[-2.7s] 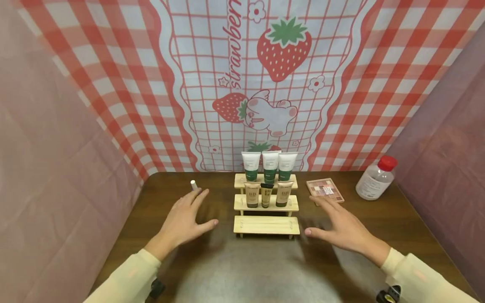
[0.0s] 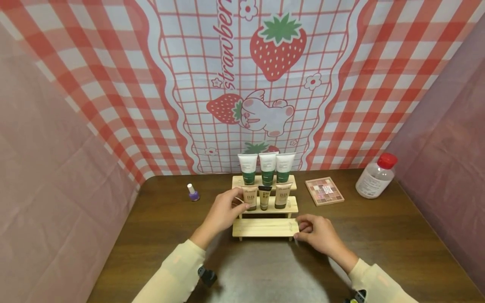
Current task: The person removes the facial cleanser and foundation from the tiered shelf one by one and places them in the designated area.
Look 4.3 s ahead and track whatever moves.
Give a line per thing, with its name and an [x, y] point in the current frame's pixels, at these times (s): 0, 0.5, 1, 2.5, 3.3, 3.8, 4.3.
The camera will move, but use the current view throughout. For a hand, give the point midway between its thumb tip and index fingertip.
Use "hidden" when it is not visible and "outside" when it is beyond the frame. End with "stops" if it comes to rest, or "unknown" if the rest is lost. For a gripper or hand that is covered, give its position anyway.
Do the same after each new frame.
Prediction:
beige BB cream tube: [250, 198] [234, 197] [213, 213] [218, 225] stops
left hand: [249, 200] [231, 203] [211, 213] [215, 226] [217, 215] [244, 200] [260, 196]

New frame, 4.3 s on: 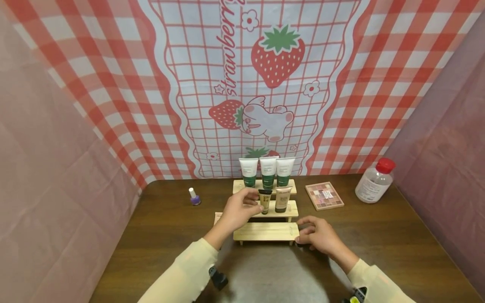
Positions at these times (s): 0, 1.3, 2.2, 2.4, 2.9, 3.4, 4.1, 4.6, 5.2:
gold and black foundation tube: [265, 202] [265, 201] [233, 205] [216, 209] [202, 222] [202, 228] [206, 229] [205, 231] [204, 233]
left hand: [261, 199] [264, 202] [231, 204] [215, 208] [200, 219] [202, 224] stops

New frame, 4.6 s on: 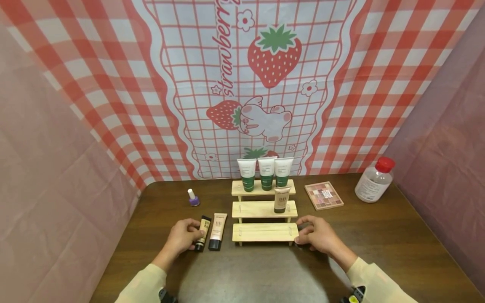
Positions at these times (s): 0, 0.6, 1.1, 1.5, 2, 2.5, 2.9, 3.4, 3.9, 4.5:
beige BB cream tube: [281, 200] [281, 200] [281, 200] [281, 200] [281, 200] [281, 200] [281, 200] [282, 200] [279, 201] [234, 212]
left hand: [202, 229] [200, 229] [235, 208] [265, 199] [274, 198] [276, 199] [278, 200] [279, 201] [276, 200] [231, 210]

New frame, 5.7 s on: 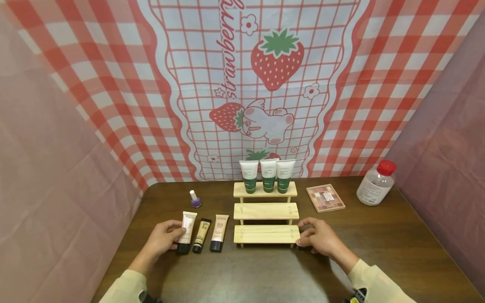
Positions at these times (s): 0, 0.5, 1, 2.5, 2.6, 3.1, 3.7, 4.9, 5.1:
white and green facial cleanser tube: [249, 176] [249, 176] [249, 176] [249, 176] [249, 176] [249, 176] [250, 177] [229, 193] [221, 212]
left hand: [186, 227] [185, 228] [186, 230] [229, 182] [235, 179] [244, 177] [247, 177] [227, 190] [219, 208]

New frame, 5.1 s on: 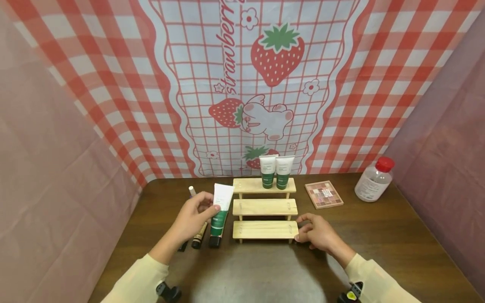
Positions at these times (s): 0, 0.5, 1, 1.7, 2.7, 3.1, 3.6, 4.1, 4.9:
white and green facial cleanser tube: [221, 209] [210, 256] [207, 273] [208, 276] stops
left hand: [219, 205] [210, 246] [207, 260] [208, 267] [206, 267] [211, 240] [251, 179] [263, 170] [266, 170]

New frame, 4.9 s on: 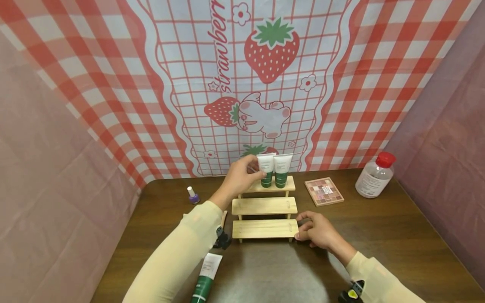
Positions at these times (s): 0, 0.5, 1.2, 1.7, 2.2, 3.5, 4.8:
white and green facial cleanser tube: [266, 170] [265, 170] [239, 184] [210, 223] [190, 258] [185, 279] [186, 280]
left hand: [264, 169] [262, 169] [237, 180] [208, 217] [189, 247] [184, 270] [184, 263]

